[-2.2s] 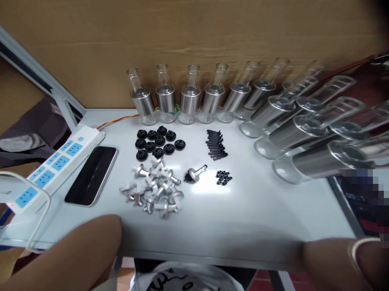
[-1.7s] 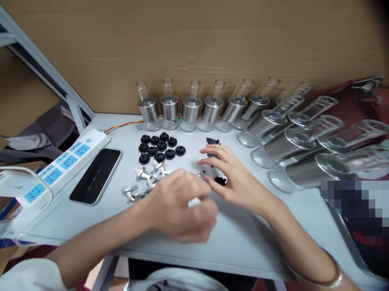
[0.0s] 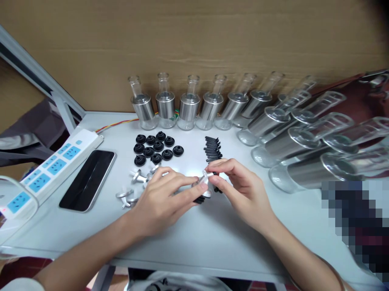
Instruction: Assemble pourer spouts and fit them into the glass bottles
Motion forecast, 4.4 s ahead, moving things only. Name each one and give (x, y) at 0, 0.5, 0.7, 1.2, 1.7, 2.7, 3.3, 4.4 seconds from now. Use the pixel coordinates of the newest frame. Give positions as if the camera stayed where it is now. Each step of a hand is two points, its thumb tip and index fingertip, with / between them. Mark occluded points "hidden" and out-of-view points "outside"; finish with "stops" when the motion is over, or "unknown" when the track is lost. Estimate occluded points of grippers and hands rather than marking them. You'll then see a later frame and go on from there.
silver pourer spout with black stopper: (204, 184) (203, 186) (202, 182) (204, 179) (203, 177) (202, 184) (209, 205) (219, 213)
black ribbed stopper: (140, 161) (140, 161) (140, 161) (142, 156) (145, 150) (141, 160) stops
left hand: (193, 195)/(203, 189) (199, 203)/(206, 187) (185, 198)/(189, 168) (153, 154)/(156, 152) (148, 149)/(152, 149) (181, 183)/(183, 165) (215, 226)/(213, 200) (221, 233)/(216, 208)
right hand: (210, 178)/(209, 176) (211, 177)/(211, 179) (213, 172)/(213, 172) (215, 170)/(215, 168) (216, 170)/(217, 170) (214, 174)/(217, 173) (231, 156)/(228, 159) (235, 155)/(237, 155)

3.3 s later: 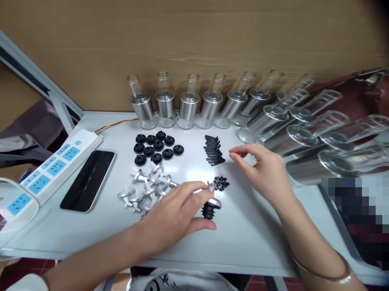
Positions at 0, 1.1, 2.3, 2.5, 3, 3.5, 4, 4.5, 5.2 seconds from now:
silver pourer spout with black stopper: (211, 203) (221, 211) (207, 191) (202, 188) (199, 188) (202, 189) (200, 191) (201, 196) (203, 197)
black plastic lever: hidden (234, 161) (218, 188) (214, 188) (212, 182) (215, 187) (214, 186) (214, 190) (218, 192)
left hand: (218, 224)/(215, 199) (223, 230)/(217, 206) (198, 198)/(207, 194) (193, 198)/(206, 194) (185, 198)/(206, 194) (191, 197)/(201, 191) (192, 199)/(201, 189) (194, 204)/(204, 193) (195, 208)/(206, 192)
right hand: (231, 155)/(229, 158) (236, 154)/(238, 154) (215, 174)/(214, 177) (216, 178)/(211, 175) (214, 177)/(210, 177) (215, 176)/(209, 175) (215, 196)/(210, 175) (213, 202)/(212, 180) (215, 202)/(213, 181)

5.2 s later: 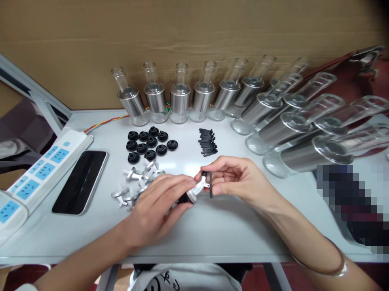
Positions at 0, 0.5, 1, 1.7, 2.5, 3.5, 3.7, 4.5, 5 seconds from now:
right hand: (208, 196)/(205, 175) (210, 183)/(207, 168) (207, 187)/(204, 173) (211, 191)/(207, 176) (208, 191)/(206, 174) (207, 192)/(203, 173) (208, 194)/(204, 175) (211, 194)/(205, 176) (207, 194)/(205, 177)

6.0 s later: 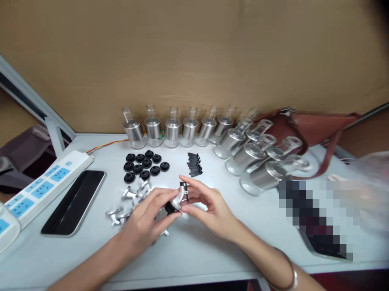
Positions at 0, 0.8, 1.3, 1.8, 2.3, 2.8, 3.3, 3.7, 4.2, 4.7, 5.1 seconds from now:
silver pourer spout with black stopper: (176, 201) (196, 196) (238, 230) (304, 273) (240, 283) (221, 267) (210, 257) (209, 256) (216, 281) (113, 109) (117, 112)
black plastic lever: (186, 192) (195, 193) (248, 214) (343, 258) hidden (245, 257) (224, 259) (226, 256) (236, 289) (105, 87) (114, 102)
glass bottle with steel sleeve: (134, 133) (134, 133) (133, 134) (145, 164) (199, 246) (197, 243) (194, 248) (196, 246) (197, 258) (139, 145) (128, 134)
left hand: (176, 212)/(179, 193) (183, 211)/(184, 178) (133, 122)/(126, 107) (146, 136)/(134, 114) (218, 275)/(214, 269) (210, 273)/(200, 238) (210, 275)/(201, 242) (207, 277)/(197, 237) (209, 285)/(202, 246) (133, 128)/(110, 107) (126, 120)/(113, 109)
right hand: (181, 209)/(177, 177) (193, 199)/(187, 179) (239, 234)/(230, 212) (309, 284)/(299, 247) (234, 267)/(227, 265) (210, 271)/(211, 261) (213, 263)/(196, 270) (222, 256)/(199, 274) (222, 273)/(203, 290) (238, 218)/(243, 208) (224, 219)/(205, 206)

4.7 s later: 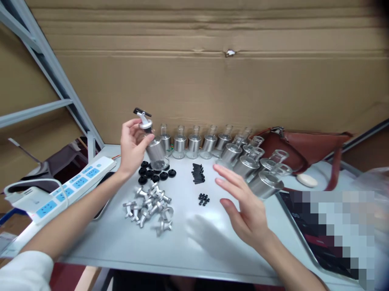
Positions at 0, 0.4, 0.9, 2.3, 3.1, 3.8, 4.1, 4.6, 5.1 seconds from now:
black plastic lever: (143, 112) (141, 121) (147, 119) (150, 121) stops
glass bottle with steel sleeve: (155, 150) (146, 144) (151, 143) stops
left hand: (153, 137)/(141, 123) (146, 134)/(138, 126) (152, 135)/(143, 123) (182, 203)/(187, 185) (180, 204)/(184, 200) stops
right hand: (222, 199)/(218, 181) (210, 195)/(197, 185) (195, 182)/(189, 175) (189, 196)/(188, 191) (192, 192)/(189, 189) (207, 189)/(206, 192) (210, 192)/(206, 194) (209, 193)/(206, 195) (201, 192)/(199, 191)

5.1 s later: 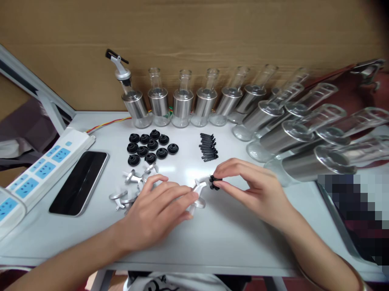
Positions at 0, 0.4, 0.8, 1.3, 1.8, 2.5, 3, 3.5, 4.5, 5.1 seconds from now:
silver pourer spout: (199, 195) (199, 195) (201, 197) (202, 201) (201, 200) (202, 201) (202, 202) (202, 197) (210, 178) (203, 186)
small black spout cap: (213, 179) (211, 184) (213, 185) (214, 190) (212, 189) (213, 191) (212, 191) (214, 188) (230, 173) (223, 181)
black ribbed stopper: (134, 160) (134, 160) (134, 160) (134, 160) (134, 160) (134, 160) (134, 160) (134, 160) (132, 151) (184, 191)
left hand: (189, 208)/(194, 197) (188, 209)/(195, 199) (188, 213)/(196, 202) (190, 216)/(197, 204) (190, 215)/(197, 204) (189, 218)/(199, 206) (189, 218)/(201, 207) (186, 209)/(198, 199) (133, 156)/(135, 151) (176, 198)/(181, 191)
right hand: (218, 183)/(217, 183) (216, 187)/(212, 183) (216, 189)/(216, 190) (214, 189)/(211, 184) (212, 187)/(214, 190) (212, 190)/(213, 193) (212, 192)/(212, 194) (207, 194)/(204, 191) (222, 177)/(220, 175) (212, 186)/(213, 183)

